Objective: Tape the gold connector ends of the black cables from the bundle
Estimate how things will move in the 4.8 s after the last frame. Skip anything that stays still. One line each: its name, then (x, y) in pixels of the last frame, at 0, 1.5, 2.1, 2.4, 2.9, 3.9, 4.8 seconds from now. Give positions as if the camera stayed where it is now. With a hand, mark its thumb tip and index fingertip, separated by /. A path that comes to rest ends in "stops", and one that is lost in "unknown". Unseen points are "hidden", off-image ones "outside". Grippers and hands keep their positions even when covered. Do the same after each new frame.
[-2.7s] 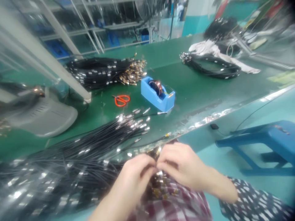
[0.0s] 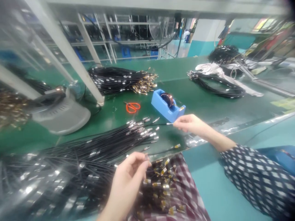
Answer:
black cable with metal connector: (147, 157) (141, 152) (144, 154) (144, 154) (143, 155) (140, 151) (144, 155)
piece of amber tape: (174, 124) (154, 152) (146, 157) (144, 156) (144, 155) (144, 153) (144, 157)
left hand: (148, 160)/(149, 162) (146, 156)/(141, 151) (148, 160)/(146, 150) (148, 160)/(146, 150) (147, 158)/(146, 153) (145, 157)/(142, 162) (150, 161)/(146, 165)
right hand: (174, 125)/(175, 129) (153, 151)/(155, 156) (146, 155)/(149, 160) (146, 155)/(149, 160) (144, 157)/(147, 163) (148, 145)/(144, 152) (143, 156)/(147, 158)

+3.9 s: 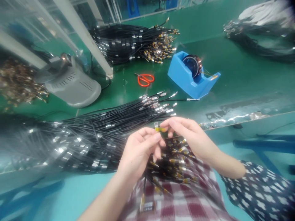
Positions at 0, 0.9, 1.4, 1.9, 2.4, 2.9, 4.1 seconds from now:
black cable with metal connector: (157, 127) (161, 131) (158, 131) (159, 130) (158, 130) (159, 131) (161, 133)
piece of amber tape: (161, 130) (161, 133) (162, 134) (160, 133) (164, 129) (161, 133) (161, 136)
left hand: (163, 133)/(158, 138) (168, 138)/(163, 142) (165, 136)/(160, 142) (165, 136)/(160, 141) (165, 136)/(159, 137) (165, 138)/(160, 130) (161, 134)/(161, 131)
right hand: (166, 120)/(161, 129) (160, 132)/(164, 134) (163, 128)/(162, 134) (161, 132)/(164, 138) (166, 129)/(169, 134) (160, 132)/(166, 137) (162, 133)/(165, 140)

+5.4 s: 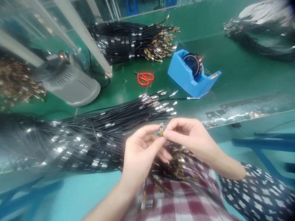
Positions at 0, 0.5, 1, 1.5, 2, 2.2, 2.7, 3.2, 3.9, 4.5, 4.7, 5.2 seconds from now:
black cable with metal connector: (162, 129) (162, 129) (162, 129) (160, 127) (160, 130) (160, 130) (159, 130) (160, 137) (203, 136) (194, 146) (190, 141) hidden
piece of amber tape: (162, 133) (162, 132) (162, 131) (162, 130) (161, 132) (160, 133) (159, 131) (160, 139) hidden hidden hidden hidden
left hand: (168, 137)/(162, 128) (166, 134)/(163, 131) (163, 132)/(160, 132) (161, 130)/(159, 133) (169, 137)/(159, 140) (167, 136)/(161, 139) (166, 137)/(159, 141) (163, 141)/(165, 146) (145, 138)/(153, 139) (148, 136)/(156, 142) (160, 149)/(165, 150) (170, 160)/(174, 159)
right hand: (162, 133)/(168, 138) (161, 133)/(167, 140) (161, 132)/(166, 137) (162, 129)/(164, 136) (164, 130)/(164, 136) (162, 131)/(162, 136) (161, 132)/(163, 138) (160, 140)/(163, 141) (206, 141)/(205, 145) (200, 148)/(196, 148) (196, 139)/(189, 138) (195, 146)/(190, 152)

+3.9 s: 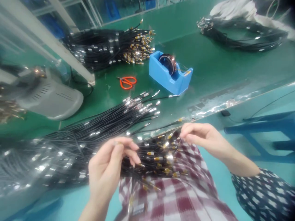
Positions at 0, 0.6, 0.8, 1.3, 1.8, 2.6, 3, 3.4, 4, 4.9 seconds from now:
black cable with metal connector: (180, 133) (181, 142) (179, 138) hidden hidden hidden hidden hidden hidden hidden
black cable with metal connector: (147, 125) (147, 125) (147, 125) (147, 125) (147, 125) (147, 125) (147, 125) (146, 127) (144, 128) (120, 134)
black cable with taped connector: (180, 120) (180, 120) (180, 120) (180, 120) (180, 120) (180, 120) (180, 120) (174, 150) hidden hidden
left hand: (122, 143)/(131, 143) (125, 141)/(134, 145) (135, 152)/(142, 152) (141, 162)/(150, 160) (145, 160)/(151, 149) (139, 165)/(146, 157) (127, 143)/(130, 140) (124, 141)/(126, 136) (138, 131)/(142, 132) (120, 140)/(126, 140)
right hand: (183, 136)/(183, 140) (185, 143)/(183, 144) (183, 134)/(178, 134) (182, 142)/(178, 149) (191, 163)/(182, 172) (186, 157)/(184, 163) (181, 125)/(178, 120) (176, 152)/(173, 156) (188, 101)/(184, 102) (185, 69)/(185, 73)

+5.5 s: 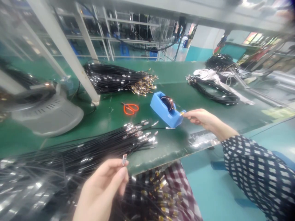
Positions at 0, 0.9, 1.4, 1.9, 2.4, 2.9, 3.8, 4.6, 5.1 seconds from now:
black cable with metal connector: (124, 160) (124, 162) (127, 170) (111, 160) (124, 158) (126, 160) (121, 160) (120, 162) (119, 174)
piece of amber tape: (182, 114) (137, 171) (137, 171) (127, 171) (123, 166) (122, 165) (118, 166) (115, 168) (116, 181)
left hand: (127, 167)/(126, 164) (134, 170)/(134, 167) (134, 171)/(135, 176) (127, 164)/(124, 167) (122, 169)/(121, 158) (123, 171)/(124, 159) (122, 169)/(119, 172) (120, 169)/(119, 179) (121, 185)/(119, 195)
right hand: (182, 116)/(185, 118) (137, 168)/(139, 178) (139, 164)/(138, 174) (129, 168)/(130, 171) (123, 165)/(128, 169) (121, 165)/(126, 169) (121, 163)/(121, 164) (116, 165)/(121, 169) (113, 183)/(117, 181)

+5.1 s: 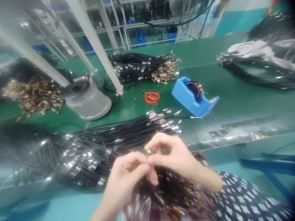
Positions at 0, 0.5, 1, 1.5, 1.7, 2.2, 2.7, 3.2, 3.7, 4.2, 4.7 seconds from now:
black cable with metal connector: hidden hidden (161, 142) (172, 134) (171, 138) (164, 145) (164, 146) (165, 146) (167, 146) (160, 145) (151, 142)
piece of amber tape: hidden hidden hidden hidden hidden hidden (215, 99) (214, 100) (196, 121) (171, 150) (161, 141)
left hand: (153, 163)/(152, 171) (170, 216)/(184, 207) (161, 145)/(165, 144) (170, 139)/(173, 142) (170, 144)/(169, 149) (168, 150)/(165, 158) (168, 150)/(166, 157) (168, 150)/(166, 158) (168, 149)/(169, 158) (169, 152)/(168, 152) (163, 146)/(159, 152)
right hand: (146, 160)/(149, 158) (174, 134)/(174, 135) (177, 126)/(175, 127) (177, 139)/(174, 140) (175, 136)/(168, 134) (214, 95)/(212, 99) (214, 98)/(213, 103) (215, 101)/(222, 107) (196, 122)/(196, 126) (174, 147)/(180, 160) (171, 138)/(163, 141)

